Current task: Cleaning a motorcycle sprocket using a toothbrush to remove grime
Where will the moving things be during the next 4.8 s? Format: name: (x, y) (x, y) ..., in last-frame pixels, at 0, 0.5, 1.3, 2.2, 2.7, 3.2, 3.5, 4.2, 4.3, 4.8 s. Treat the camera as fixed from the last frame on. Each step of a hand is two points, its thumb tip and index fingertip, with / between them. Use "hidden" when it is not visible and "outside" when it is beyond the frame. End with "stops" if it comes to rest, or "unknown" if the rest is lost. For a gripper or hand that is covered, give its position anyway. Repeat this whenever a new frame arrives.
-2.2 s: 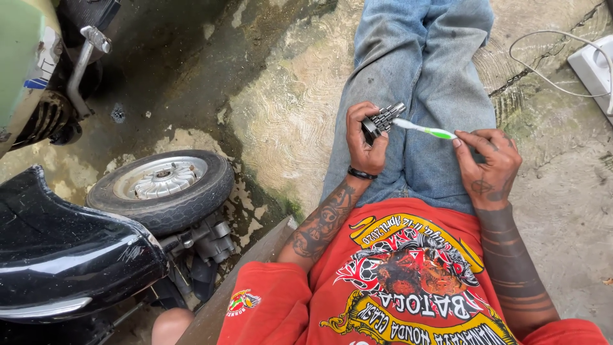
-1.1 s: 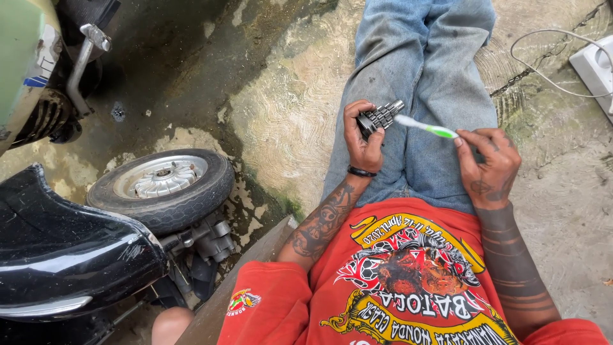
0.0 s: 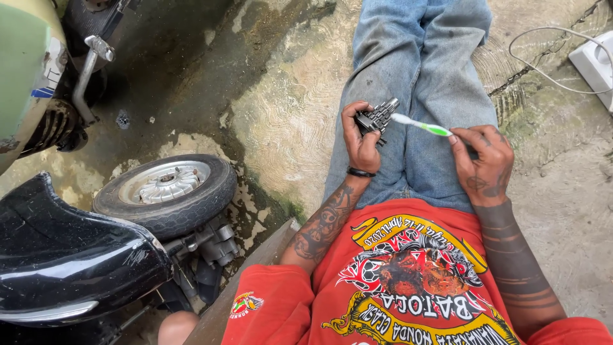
stepped metal gear cluster: (376, 118) (376, 117) (375, 117) (374, 118) (371, 118) (363, 118) (370, 119) (366, 113) (363, 111) (371, 113)
green and white toothbrush: (429, 127) (422, 133) (425, 131) (423, 130) (424, 123) (411, 130) (398, 136) (397, 133) (391, 135) (405, 119)
left hand: (374, 136)/(367, 105) (373, 136)/(366, 104) (373, 136)/(365, 104) (373, 133)/(365, 103) (371, 132)/(365, 105) (358, 126)/(343, 102) (348, 122)/(360, 100) (345, 105)/(367, 92) (343, 105)/(366, 90) (354, 109)/(375, 92)
right hand: (452, 138)/(452, 129) (447, 142)/(446, 136) (450, 141)/(448, 135) (446, 139)/(447, 131) (445, 135)/(446, 127) (431, 138)/(427, 134) (420, 140)/(421, 135) (420, 128)/(420, 126) (407, 137)/(411, 131) (420, 123)/(426, 119)

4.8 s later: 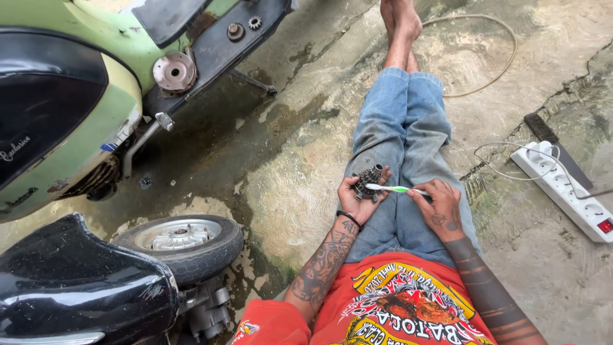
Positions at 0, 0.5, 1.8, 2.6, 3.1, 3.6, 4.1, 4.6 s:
green and white toothbrush: (397, 189) (410, 182) (397, 183) (405, 183) (398, 188) (404, 183) (396, 184) (395, 183)
left hand: (356, 178)/(373, 166) (356, 176)/(375, 165) (362, 168)/(376, 161) (356, 172)/(373, 155) (352, 165)/(366, 151) (353, 170)/(366, 152) (352, 166)/(368, 158) (352, 165)/(368, 159)
right hand: (409, 192)/(414, 191) (420, 188)/(425, 189) (410, 191)/(415, 190) (420, 184)/(424, 182) (413, 187)/(420, 185) (421, 186)/(424, 187) (415, 189)/(417, 187) (415, 191)/(416, 189)

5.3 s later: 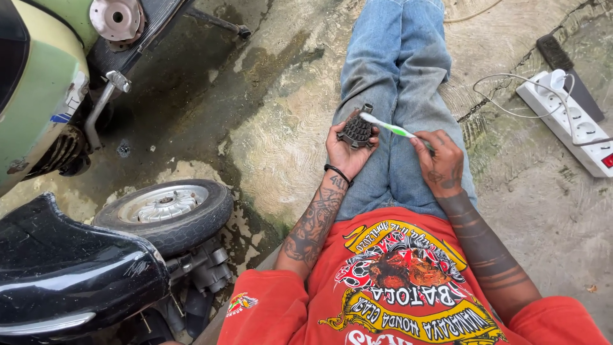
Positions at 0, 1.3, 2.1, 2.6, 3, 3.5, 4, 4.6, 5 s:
stepped metal gear cluster: (357, 129) (355, 130) (360, 132) (365, 126) (368, 124) stops
green and white toothbrush: (395, 129) (392, 134) (395, 134) (412, 129) (408, 136) stops
left hand: (342, 121)/(355, 110) (336, 118)/(357, 114) (343, 121)/(360, 112) (345, 118)/(356, 116) (352, 118)/(355, 120) (357, 119)/(356, 117) stops
right hand: (415, 137)/(414, 136) (413, 142)/(414, 139) (417, 140)/(417, 140) (427, 140)/(425, 141) (424, 145)/(422, 146) stops

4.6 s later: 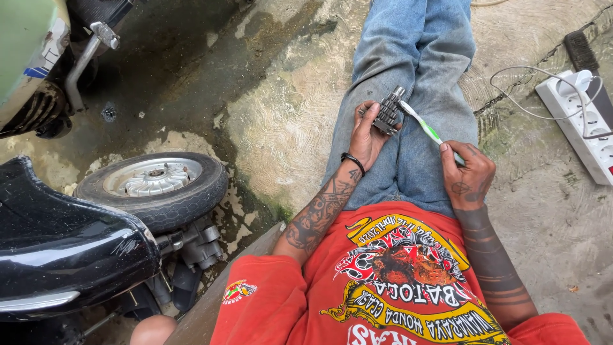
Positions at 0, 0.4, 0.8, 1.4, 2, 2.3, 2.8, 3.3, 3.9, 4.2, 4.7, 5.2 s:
stepped metal gear cluster: (388, 112) (388, 112) (389, 112) (388, 113) (370, 124) (376, 141) (371, 174) (374, 173) (398, 153) (401, 149) (382, 122) (378, 122)
green and white toothbrush: (428, 129) (429, 130) (429, 127) (425, 129) (413, 147) (415, 173) (413, 218) (417, 213) (425, 169) (413, 169) (409, 152) (424, 133)
left hand: (375, 104)/(373, 102) (375, 106)/(373, 103) (376, 106)/(373, 103) (377, 107)/(373, 103) (359, 133)/(358, 111) (357, 156)/(365, 126) (341, 172)/(360, 164) (347, 168)/(365, 162) (384, 160)/(400, 145) (390, 152)/(403, 139) (364, 116)/(377, 105) (358, 114)/(378, 108)
right hand: (445, 142)/(442, 144) (446, 142)/(442, 144) (447, 141)/(444, 144) (440, 141)/(441, 139) (430, 158)/(433, 156) (433, 183)/(437, 178) (430, 221)/(439, 219) (437, 216)/(447, 212) (431, 169)/(430, 161) (426, 172)/(424, 166) (427, 163)/(427, 158) (442, 147)/(441, 144)

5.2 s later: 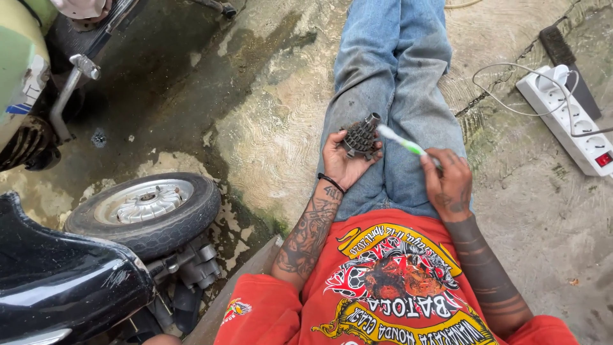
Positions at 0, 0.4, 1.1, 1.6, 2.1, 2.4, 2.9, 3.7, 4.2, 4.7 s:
stepped metal gear cluster: (361, 136) (350, 143) (355, 136) (353, 137) (359, 135) stops
green and white toothbrush: (407, 145) (381, 167) (379, 159) (410, 124) (386, 146) (383, 152) (391, 142) (402, 128) (376, 154) (390, 144)
left hand: (341, 130)/(360, 123) (329, 140)/(350, 126) (336, 130)/(367, 116) (335, 128)/(362, 120) (341, 124)/(369, 120) stops
right hand: (425, 157)/(424, 154) (399, 172)/(399, 166) (398, 166)/(400, 160) (428, 139)/(430, 134) (406, 153)/(409, 149) (402, 158)/(405, 156) (412, 153)/(413, 151) (420, 141)/(420, 138) (399, 162)/(401, 157) (409, 154)/(410, 152)

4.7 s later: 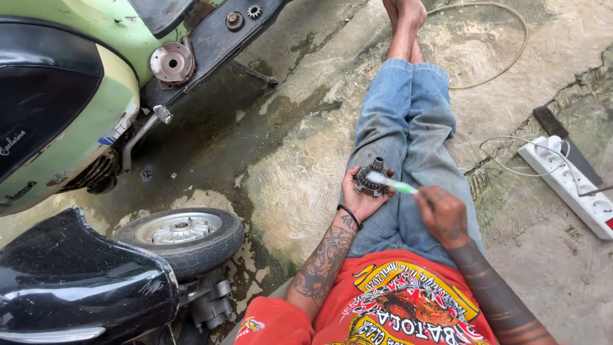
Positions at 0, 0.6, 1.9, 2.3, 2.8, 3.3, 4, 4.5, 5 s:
green and white toothbrush: (398, 185) (393, 188) (404, 177) (388, 195) (399, 182) (408, 175) (388, 199) (392, 194) (414, 175)
right hand: (416, 195)/(417, 193) (414, 197)/(416, 193) (419, 189)/(419, 187) (407, 203)/(409, 201) (416, 193)/(417, 191) (424, 188)/(423, 185) (407, 207)/(409, 203) (410, 203)/(411, 199) (430, 189)/(432, 187)

